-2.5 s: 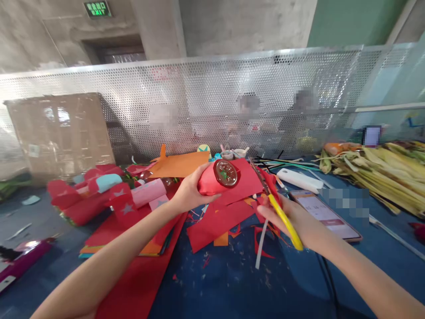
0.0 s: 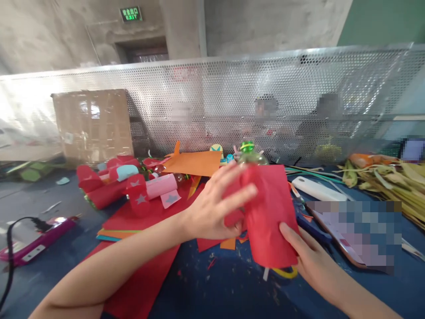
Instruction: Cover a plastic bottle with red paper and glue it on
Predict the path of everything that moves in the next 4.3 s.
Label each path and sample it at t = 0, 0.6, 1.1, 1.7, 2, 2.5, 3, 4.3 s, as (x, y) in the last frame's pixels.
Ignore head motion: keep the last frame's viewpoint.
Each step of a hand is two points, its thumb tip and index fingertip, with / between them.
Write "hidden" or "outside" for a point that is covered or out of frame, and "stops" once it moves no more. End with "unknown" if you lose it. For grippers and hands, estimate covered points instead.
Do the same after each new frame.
plastic bottle wrapped in red paper: (267, 211) (254, 220) (247, 215) (250, 224) (248, 222) (250, 225) (249, 226) (255, 247)
left hand: (245, 223)/(257, 192) (259, 221)/(254, 203) (256, 222)/(252, 211) (254, 220)/(252, 210) (251, 219)/(248, 209) (258, 223)/(253, 213) (259, 227)/(254, 216) (270, 247)/(259, 212)
right hand: (277, 230)/(261, 217) (259, 238)/(248, 220) (265, 227)/(257, 216) (273, 222)/(269, 210) (272, 224)/(269, 210) (278, 225)/(272, 209) (267, 225)/(270, 231) (284, 221)/(289, 212)

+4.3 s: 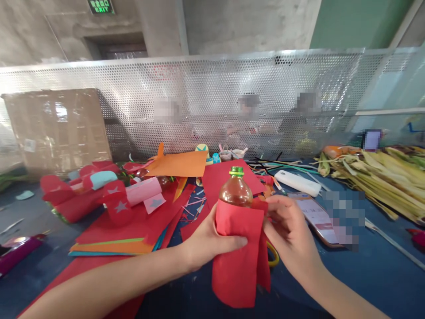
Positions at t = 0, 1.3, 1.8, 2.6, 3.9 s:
plastic bottle wrapped in red paper: (237, 244) (203, 257) (202, 225) (206, 228) (206, 226)
left hand: (250, 241)/(242, 209) (184, 233)/(182, 199) (194, 214)/(198, 210) (194, 227)/(197, 213) (188, 219)/(200, 216)
right hand: (263, 215)/(267, 205) (210, 263)/(208, 227) (211, 227)/(207, 205) (211, 220)/(211, 209) (221, 215)/(219, 207)

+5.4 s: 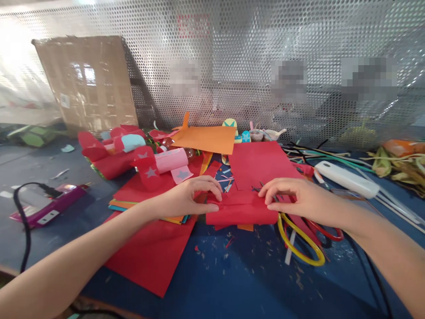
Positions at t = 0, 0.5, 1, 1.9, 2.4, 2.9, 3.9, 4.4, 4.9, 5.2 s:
plastic bottle wrapped in red paper: (239, 208) (239, 207) (236, 207) (238, 210) (249, 211) (247, 215) (246, 216) (247, 215) (250, 218) (251, 219)
scissors with yellow and red handles: (299, 232) (299, 232) (299, 232) (272, 168) (262, 169) stops
left hand: (218, 209)/(219, 206) (214, 209)/(216, 203) (215, 209)/(215, 203) (216, 212)/(216, 204) (226, 221)/(227, 213) (232, 230)/(237, 216) (233, 225)/(237, 207) (231, 221)/(243, 201) (236, 214)/(252, 206) (237, 217)/(254, 210)

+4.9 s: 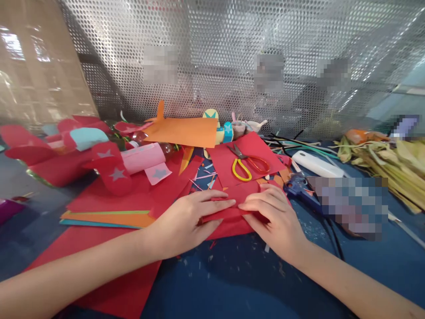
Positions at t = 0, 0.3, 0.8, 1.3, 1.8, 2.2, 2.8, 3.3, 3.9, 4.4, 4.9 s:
plastic bottle wrapped in red paper: (234, 218) (235, 219) (242, 213) (242, 211) (243, 212) (243, 213) (244, 214) (245, 214) stops
left hand: (219, 215)/(235, 205) (220, 219)/(238, 209) (218, 213)/(237, 206) (219, 210)/(237, 203) (217, 212)/(237, 208) (219, 213)/(242, 210) (236, 217)/(252, 206) (235, 220)/(252, 208) (232, 215)/(251, 205) stops
right hand: (244, 208)/(241, 213) (250, 213)/(242, 211) (260, 208)/(254, 199) (260, 203)/(253, 194) (261, 205)/(253, 201) (260, 206)/(253, 205) (260, 203)/(255, 205) (259, 206)/(254, 205) (259, 200)/(251, 191) (261, 199)/(251, 191) (261, 199)/(255, 195)

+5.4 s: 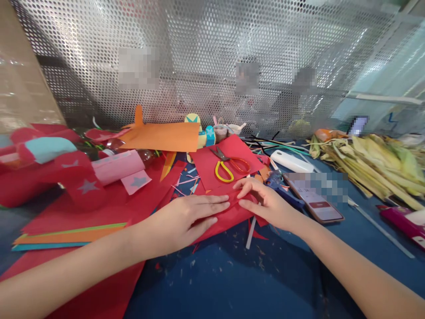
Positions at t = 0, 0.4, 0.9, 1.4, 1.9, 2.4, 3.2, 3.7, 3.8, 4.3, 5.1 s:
blue hot glue gun: (283, 189) (283, 189) (277, 186) (282, 185) (280, 183) (271, 187) (274, 193) (274, 193) (274, 193) (274, 188) (293, 172)
small orange paper scrap: hidden hidden (264, 173) (269, 172) (262, 174) (257, 178) (256, 177) (256, 177) (256, 177) (256, 177) (277, 147)
small white stick: (274, 165) (274, 165) (274, 165) (274, 165) (274, 165) (274, 165) (254, 158) (264, 150) (263, 155) (268, 158) (268, 158)
left hand: (213, 219)/(232, 208) (212, 217)/(231, 205) (212, 216)/(231, 204) (212, 216)/(231, 201) (212, 215)/(231, 201) (213, 217)/(230, 202) (211, 215)/(230, 201) (211, 213)/(228, 199) stops
right hand: (240, 202)/(240, 201) (269, 179)/(271, 178) (281, 196)/(279, 190) (286, 194)/(283, 180) (279, 191)/(281, 177) (276, 197)/(273, 185) (254, 163)/(256, 161) (261, 151)/(263, 147) (260, 153)/(262, 149) (274, 201)/(278, 198) (290, 186)/(292, 174)

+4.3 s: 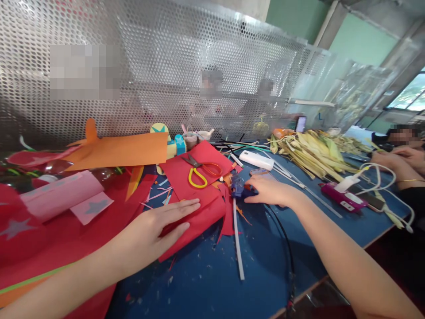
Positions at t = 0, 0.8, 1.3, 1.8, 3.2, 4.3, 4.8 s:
blue hot glue gun: (241, 188) (253, 171) (245, 187) (249, 191) (249, 191) (249, 191) (248, 183)
small orange paper scrap: (228, 179) (240, 150) (233, 173) (232, 174) (240, 167) (231, 164) (231, 164)
right hand: (246, 199)/(249, 195) (255, 183)/(255, 173) (248, 197)/(253, 191) (235, 173)/(229, 160) (243, 161)/(240, 159) (246, 174)/(250, 176) (251, 192)/(249, 188)

